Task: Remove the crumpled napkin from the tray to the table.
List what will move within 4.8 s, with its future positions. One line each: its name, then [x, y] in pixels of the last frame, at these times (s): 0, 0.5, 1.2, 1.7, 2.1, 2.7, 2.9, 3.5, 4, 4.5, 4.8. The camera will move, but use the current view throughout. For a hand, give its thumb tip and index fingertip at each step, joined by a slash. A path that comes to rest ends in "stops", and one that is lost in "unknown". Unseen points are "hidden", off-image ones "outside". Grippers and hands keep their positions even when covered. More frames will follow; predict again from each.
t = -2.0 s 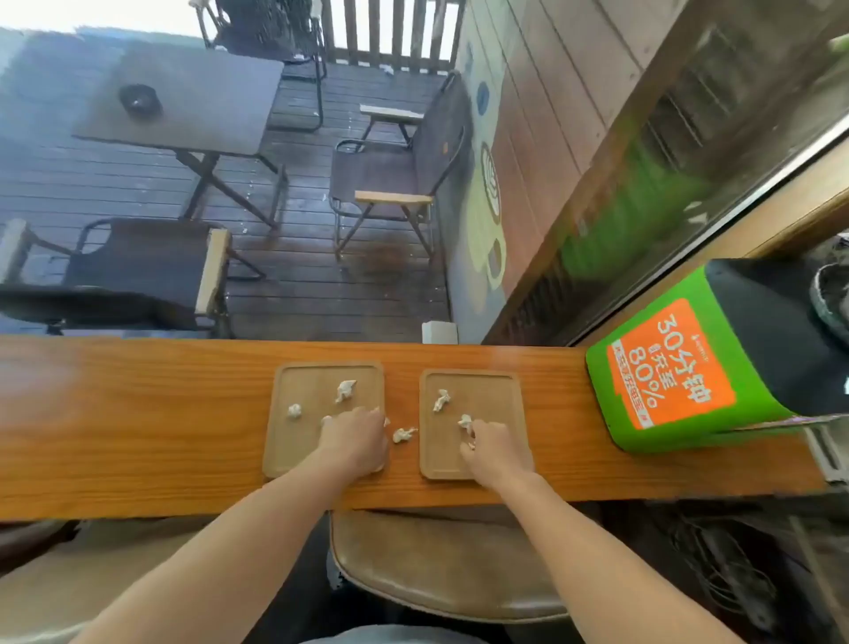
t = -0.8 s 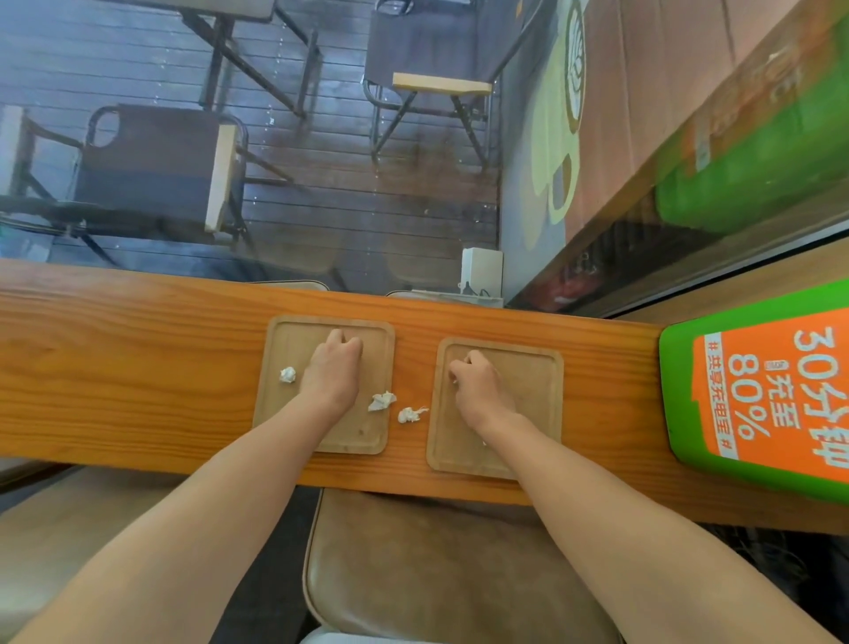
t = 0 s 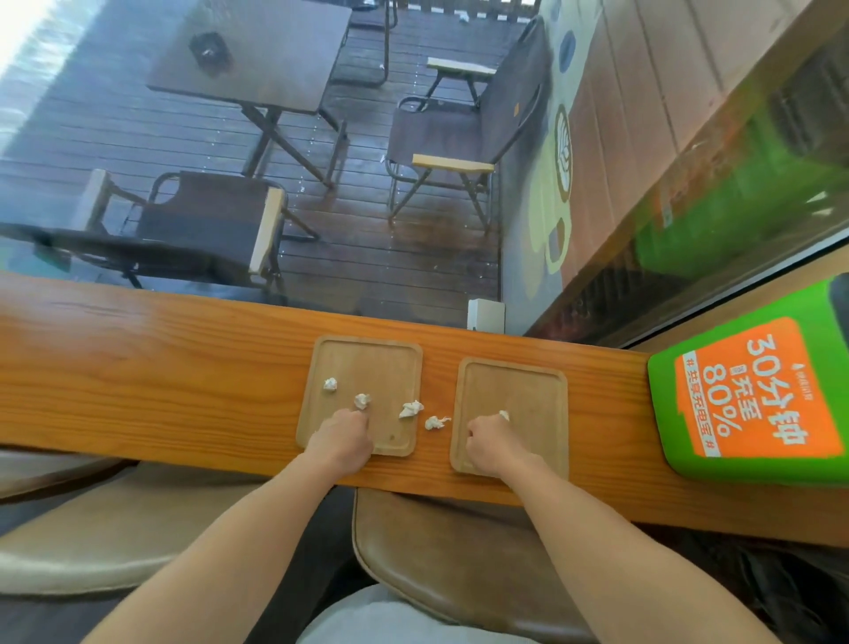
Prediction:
crumpled white napkin: [330, 385] [330, 385] [330, 385] [336, 410] [340, 431] hidden hidden hidden hidden hidden hidden
crumpled white napkin: [361, 401] [361, 401] [361, 401] [340, 384] hidden hidden hidden hidden hidden hidden hidden
left hand: [359, 428]/[361, 439] [366, 443]/[354, 450] [352, 391]/[339, 368] [336, 392]/[329, 385] [341, 425]/[331, 429] [396, 428]/[401, 427] [410, 418]/[413, 417] [421, 405]/[412, 403] [422, 411]/[413, 418] [424, 426]/[432, 430] [439, 423]/[434, 420]
right hand: [478, 435]/[470, 448] [478, 440]/[475, 449] [384, 412]/[393, 386] [364, 407]/[363, 392] [382, 428]/[388, 429] [483, 448]/[479, 459] [510, 434]/[506, 440] [501, 423]/[494, 412] [505, 408]/[510, 414] [537, 432]/[531, 444] [531, 436]/[529, 447]

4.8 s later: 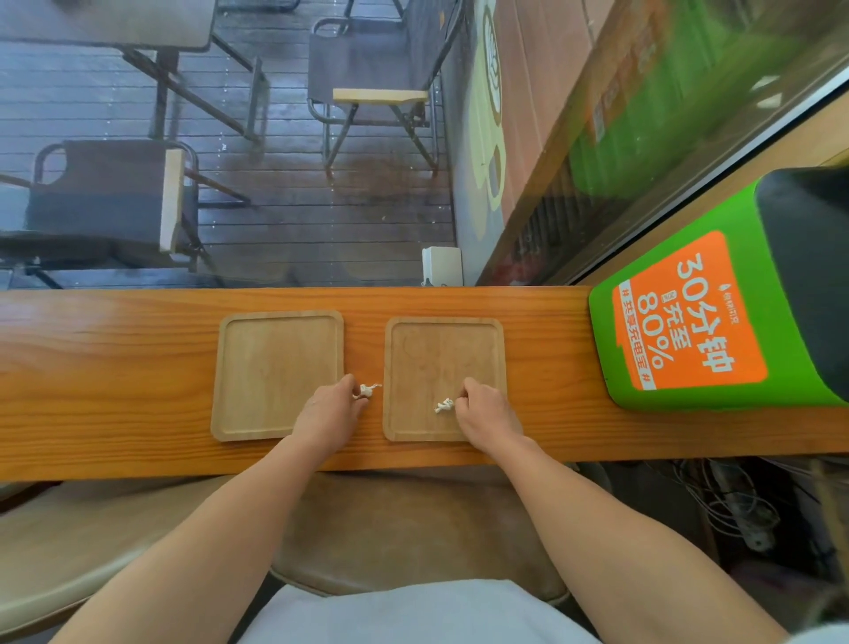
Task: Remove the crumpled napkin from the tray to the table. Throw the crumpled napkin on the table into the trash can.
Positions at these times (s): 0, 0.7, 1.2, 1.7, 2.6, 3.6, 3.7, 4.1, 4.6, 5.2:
left hand: [364, 394]/[360, 392] [370, 394]/[366, 388] [358, 410]/[358, 414] [398, 479]/[384, 488] outside [556, 500]/[553, 497] [553, 494]/[552, 489] [542, 497]/[555, 476] [608, 542]/[607, 519] [449, 496]/[451, 482]
right hand: [464, 394]/[463, 405] [446, 404]/[451, 403] [460, 421]/[456, 429] [477, 510]/[477, 536] outside [566, 521]/[566, 510] [561, 517]/[561, 504] [561, 517]/[567, 498] [638, 575]/[636, 562] [541, 522]/[537, 521]

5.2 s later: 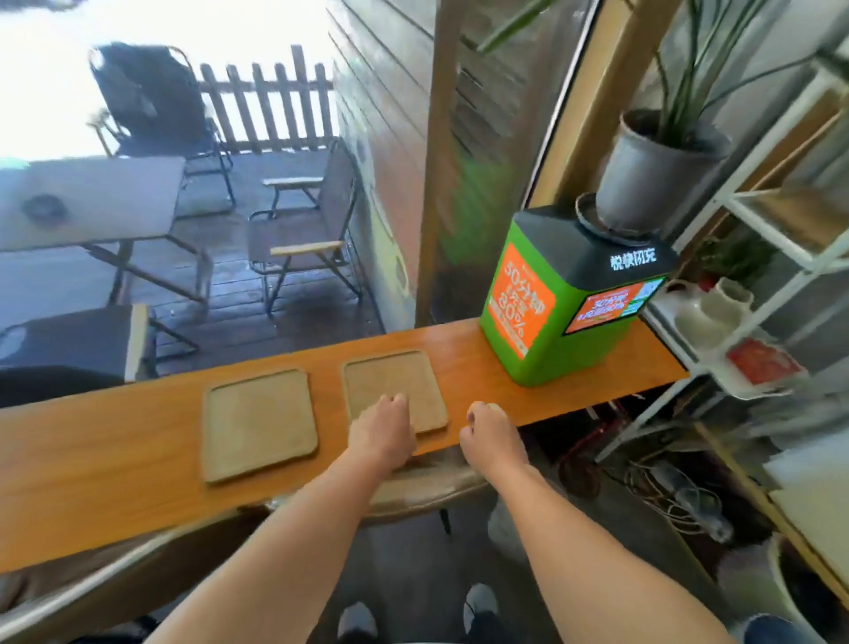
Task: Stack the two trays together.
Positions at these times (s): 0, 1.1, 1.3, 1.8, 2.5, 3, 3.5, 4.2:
square wooden tray: [393, 394] [393, 394] [393, 394] [394, 391] [382, 413] [324, 402] [255, 415] [252, 410]
left hand: [404, 421]/[404, 416] [357, 403]/[353, 402] [359, 398]/[351, 397] [359, 402]/[337, 410] [338, 402]/[334, 429] [271, 397]/[284, 419] [198, 411]/[212, 436] [206, 420]/[195, 434]
right hand: [470, 423]/[468, 425] [441, 386]/[443, 381] [438, 391]/[440, 383] [430, 381]/[442, 393] [418, 386]/[429, 416] [363, 374]/[375, 400] [297, 392]/[317, 411] [298, 400]/[309, 408]

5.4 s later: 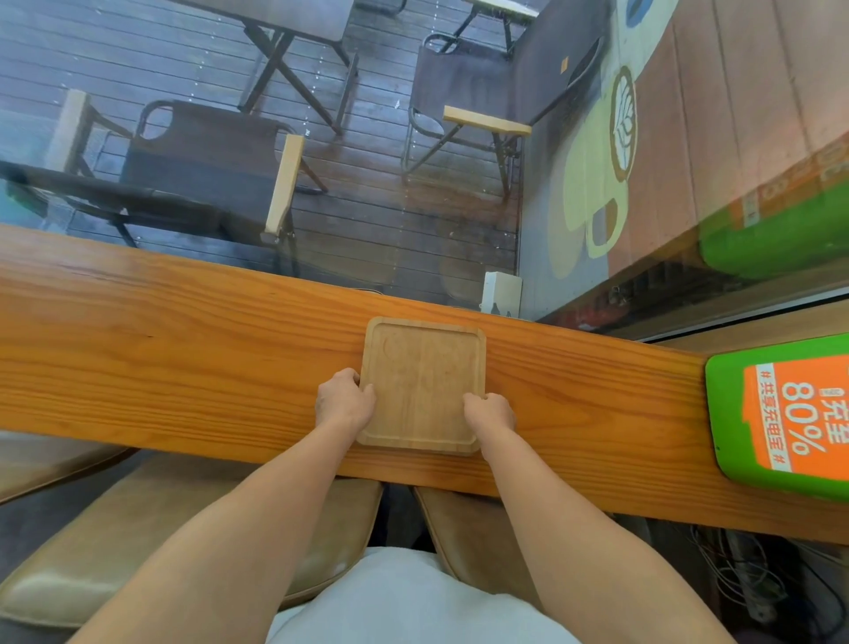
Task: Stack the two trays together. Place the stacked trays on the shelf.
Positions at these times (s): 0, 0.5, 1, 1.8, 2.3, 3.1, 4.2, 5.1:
square wooden tray: [422, 384] [423, 389] [422, 395] [456, 379] [615, 490] outside outside outside
square wooden tray: [422, 388] [423, 392] [422, 399] [455, 383] [608, 489] outside outside outside
left hand: [368, 383]/[360, 384] [378, 365]/[356, 388] [384, 373]/[343, 386] [417, 363]/[400, 349] [589, 445]/[547, 429] outside outside outside
right hand: [471, 397]/[488, 399] [463, 387]/[483, 406] [475, 397]/[502, 409] [506, 406]/[506, 403] [673, 538]/[652, 517] outside outside outside

